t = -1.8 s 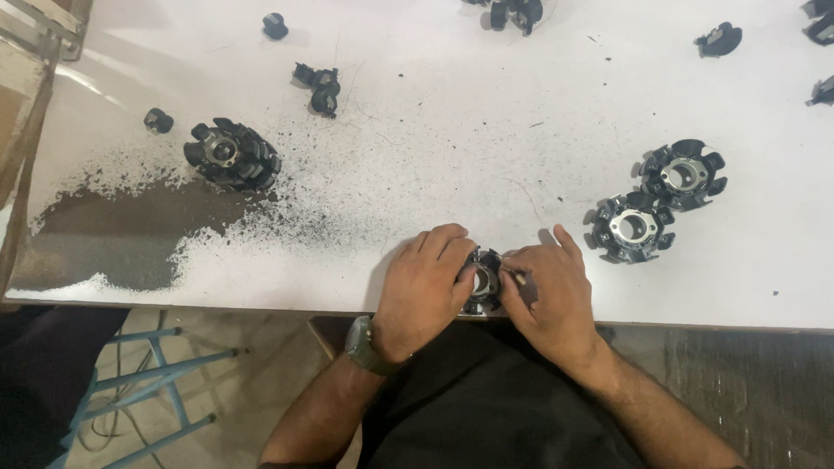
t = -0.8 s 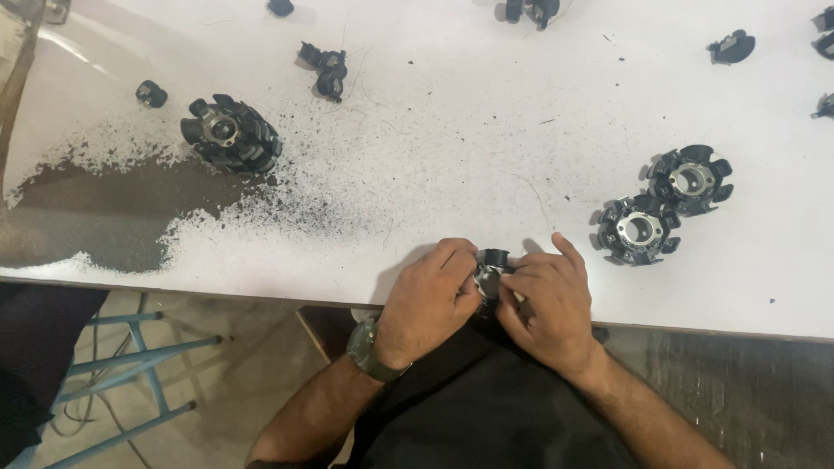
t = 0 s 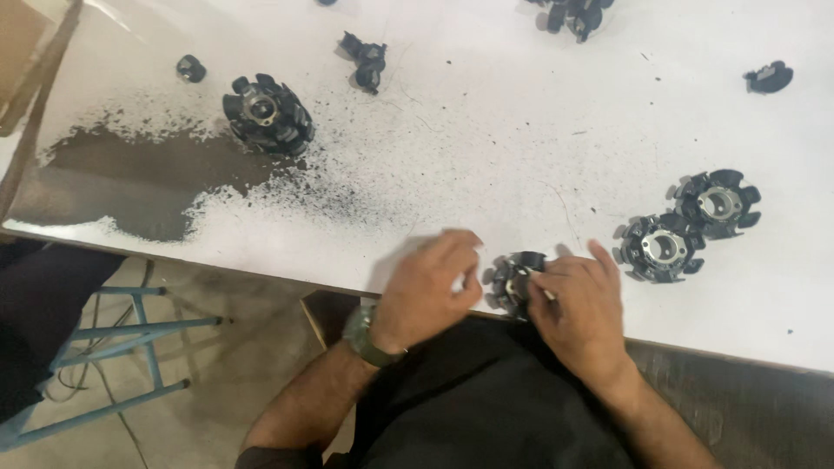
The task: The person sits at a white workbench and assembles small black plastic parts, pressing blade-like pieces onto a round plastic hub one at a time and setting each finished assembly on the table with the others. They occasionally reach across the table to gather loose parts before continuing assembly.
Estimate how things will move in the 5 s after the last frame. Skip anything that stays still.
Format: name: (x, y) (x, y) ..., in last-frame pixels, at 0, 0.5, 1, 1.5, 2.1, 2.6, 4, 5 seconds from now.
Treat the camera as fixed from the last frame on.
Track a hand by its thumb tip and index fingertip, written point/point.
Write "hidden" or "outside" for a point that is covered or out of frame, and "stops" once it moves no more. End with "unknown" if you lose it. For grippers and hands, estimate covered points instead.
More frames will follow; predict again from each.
small blade with cream handle: (537, 279) (691, 242) (754, 229) (488, 298) (588, 278) (534, 271) (530, 295) (525, 294)
black round hub with metal centre: (519, 284) (662, 243) (715, 231) (708, 236) stops
black round hub with metal centre: (261, 108) (284, 125) (342, 160) (376, 202) (499, 276) stops
black round hub with metal centre: (662, 246) (662, 246) (811, 235) (791, 243) stops
left hand: (476, 264)/(476, 261) (281, 92)/(231, 79) (380, 176)/(332, 81) (403, 242)/(379, 131) (523, 317)/(507, 230) (492, 267)/(492, 250) (501, 287)/(497, 278) (493, 278)/(487, 274)
right hand: (535, 287)/(540, 275) (681, 246)/(697, 246) (748, 243)/(760, 246) (485, 307)/(479, 296) (585, 283)/(599, 274) (529, 277)/(537, 263) (518, 292)/(527, 281) (517, 293)/(522, 284)

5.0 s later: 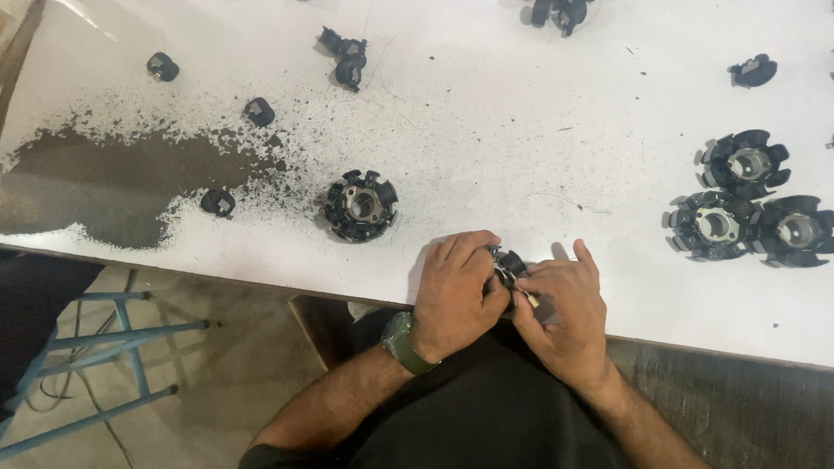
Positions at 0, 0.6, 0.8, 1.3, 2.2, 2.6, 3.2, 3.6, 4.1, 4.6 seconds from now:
small blade with cream handle: (526, 294) (536, 297) (528, 285) (530, 285) (526, 301) (519, 295) (522, 284) (665, 252) (583, 293) (520, 301)
black round hub with metal centre: (500, 278) (494, 283) (491, 283) (491, 284) (498, 289) (494, 288) (504, 288) (638, 252) stops
black round hub with metal centre: (361, 206) (361, 206) (361, 206) (361, 206) (361, 206) (361, 206) (361, 206) (376, 212) (490, 278) (484, 286)
left hand: (493, 278)/(487, 274) (483, 278)/(471, 259) (485, 268)/(484, 254) (485, 269)/(485, 257) (487, 273)/(487, 262) (473, 281)/(482, 259) (470, 294)/(471, 281) (410, 250)/(366, 160) (512, 307)/(507, 273) (489, 287)/(485, 275)
right hand: (518, 294)/(524, 284) (525, 291)/(532, 280) (519, 284)/(529, 272) (520, 287)/(527, 273) (514, 298)/(523, 290) (509, 297)/(516, 290) (521, 291)/(522, 280) (653, 252)/(670, 257) (580, 301)/(597, 293) (513, 304)/(519, 288)

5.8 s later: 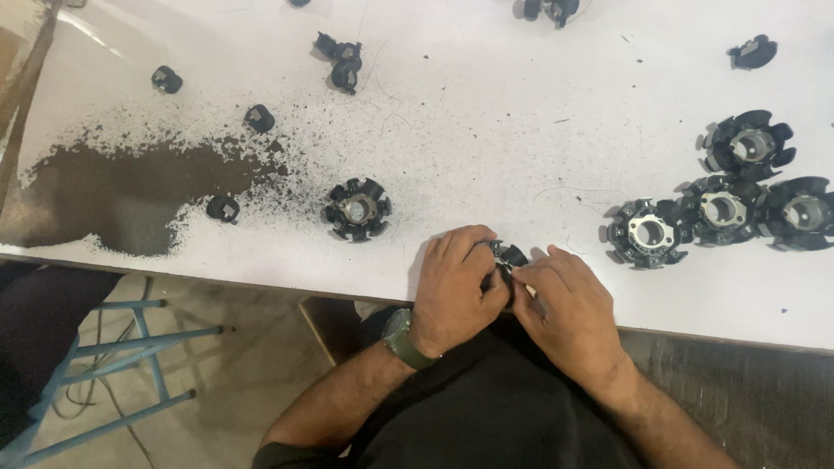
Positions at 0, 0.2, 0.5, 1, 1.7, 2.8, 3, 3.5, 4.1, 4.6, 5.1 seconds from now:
small blade with cream handle: (521, 280) (539, 285) (539, 275) (523, 284) (525, 278) (604, 253) (631, 245) (585, 251) (499, 263) (493, 264) (500, 257)
black round hub with metal centre: (499, 271) (496, 272) (494, 274) (500, 279) (504, 277) (580, 256) (606, 247) (635, 233) stops
black round hub with metal centre: (357, 210) (357, 210) (357, 210) (357, 210) (357, 210) (357, 208) (407, 228) (464, 252) stops
left hand: (495, 272)/(487, 267) (496, 271)/(488, 243) (482, 264)/(482, 256) (489, 270)/(486, 256) (489, 269)/(484, 259) (387, 219)/(332, 167) (436, 254)/(391, 167) (479, 251)/(462, 242) (467, 258)/(458, 236) (462, 255)/(458, 239) (465, 252)/(464, 236)
right hand: (516, 282)/(522, 273) (524, 280)/(535, 268) (527, 272)/(534, 261) (513, 292)/(519, 279) (519, 285)/(523, 274) (592, 257)/(605, 247) (619, 248)/(636, 244) (582, 257)/(597, 248) (491, 265)/(495, 250) (486, 267)/(486, 253) (489, 256)/(494, 244)

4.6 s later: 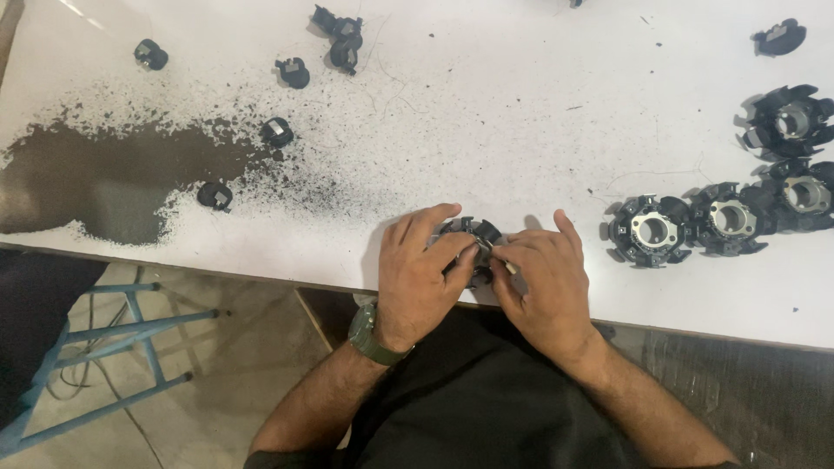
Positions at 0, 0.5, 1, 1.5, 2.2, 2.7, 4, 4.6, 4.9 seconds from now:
small blade with cream handle: (504, 262) (512, 256) (500, 275) (491, 278) (485, 272) (481, 270) (498, 285) (483, 281) (479, 273)
black round hub with metal centre: (469, 251) (469, 249) (457, 259) (453, 260) (452, 259) (454, 260) (468, 280) (460, 277) (461, 278)
left hand: (472, 253)/(469, 236) (475, 249)/(475, 232) (463, 263)/(460, 247) (454, 263)/(450, 250) (458, 266)/(455, 253) (453, 259)/(446, 252) (452, 262)/(452, 249) (441, 271)/(439, 262) (449, 276)/(446, 268)
right hand: (496, 265)/(498, 251) (501, 254)/(507, 242) (489, 273)/(495, 260) (481, 280)/(485, 264) (476, 270)/(478, 258) (475, 271)/(475, 259) (485, 284)/(489, 274) (479, 282)/(478, 275) (478, 275)/(477, 268)

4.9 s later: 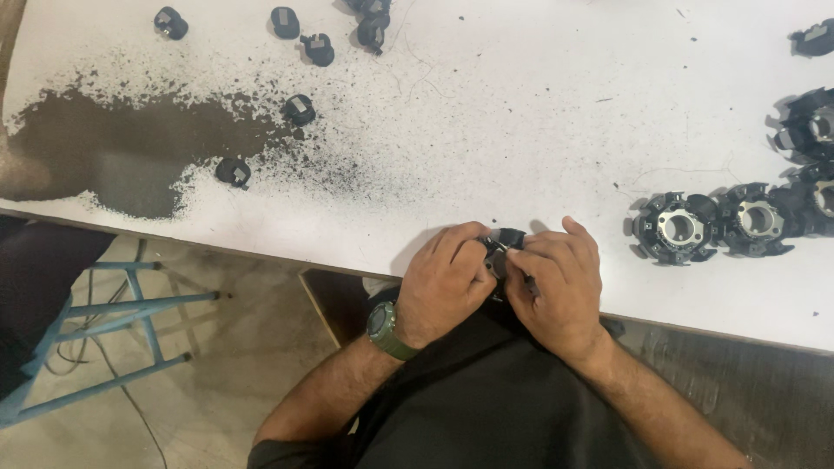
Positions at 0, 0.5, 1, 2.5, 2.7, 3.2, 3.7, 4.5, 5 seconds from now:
small blade with cream handle: (513, 259) (561, 239) (592, 202) hidden hidden hidden (594, 179) (447, 235) (489, 210)
black round hub with metal centre: (499, 262) (514, 263) (538, 253) outside outside hidden hidden hidden hidden
left hand: (482, 261)/(481, 253) (461, 239)/(453, 221) (558, 295)/(569, 211) outside outside outside (585, 187)/(587, 160) (453, 241)/(453, 227) (455, 54)/outside
right hand: (511, 261)/(514, 253) (552, 240)/(568, 229) (644, 262)/(698, 240) outside outside outside outside (467, 246)/(464, 204) (504, 235)/(512, 202)

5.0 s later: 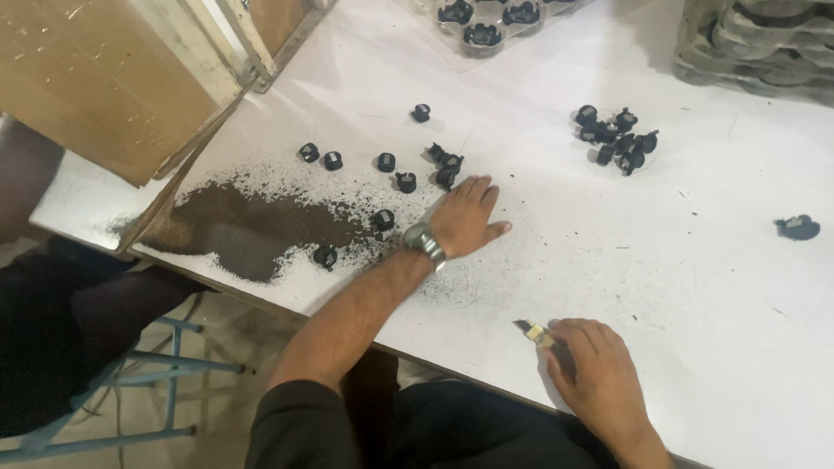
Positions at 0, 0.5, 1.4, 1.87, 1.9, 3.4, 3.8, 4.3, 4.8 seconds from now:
small blade with cream handle: (536, 334) (543, 340) (595, 350) (629, 344) (630, 346) (587, 374) (560, 364) (562, 368) (569, 369)
small black plastic bobbin: (421, 113) (421, 113) (421, 113) (465, 143) (470, 151) hidden hidden hidden hidden
bunch of small black bobbins: (444, 165) (444, 165) (444, 165) (462, 166) (466, 173) hidden hidden hidden hidden
small black plastic bobbin: (405, 182) (405, 182) (405, 182) (444, 189) (445, 195) hidden hidden hidden hidden
small black plastic bobbin: (386, 162) (386, 162) (386, 162) (426, 186) (430, 190) hidden hidden hidden hidden
small black plastic bobbin: (309, 152) (309, 152) (381, 184) (417, 200) (419, 203) (524, 383) (526, 390) (522, 388) (530, 385)
left hand: (520, 222)/(501, 179) (373, 349)/(363, 306) (365, 58)/(360, 60) (524, 117)/(521, 118) (528, 128)/(525, 128) (529, 391)/(533, 363) (531, 402)/(539, 362) (542, 410)/(552, 398) (538, 408)/(558, 390)
right hand: (546, 357)/(554, 330) (556, 356)/(567, 345) (596, 349)/(604, 352) (630, 337)/(636, 335) (629, 337)/(637, 335) (590, 406)/(580, 383) (540, 403)/(554, 370) (545, 410)/(559, 378) (548, 403)/(567, 381)

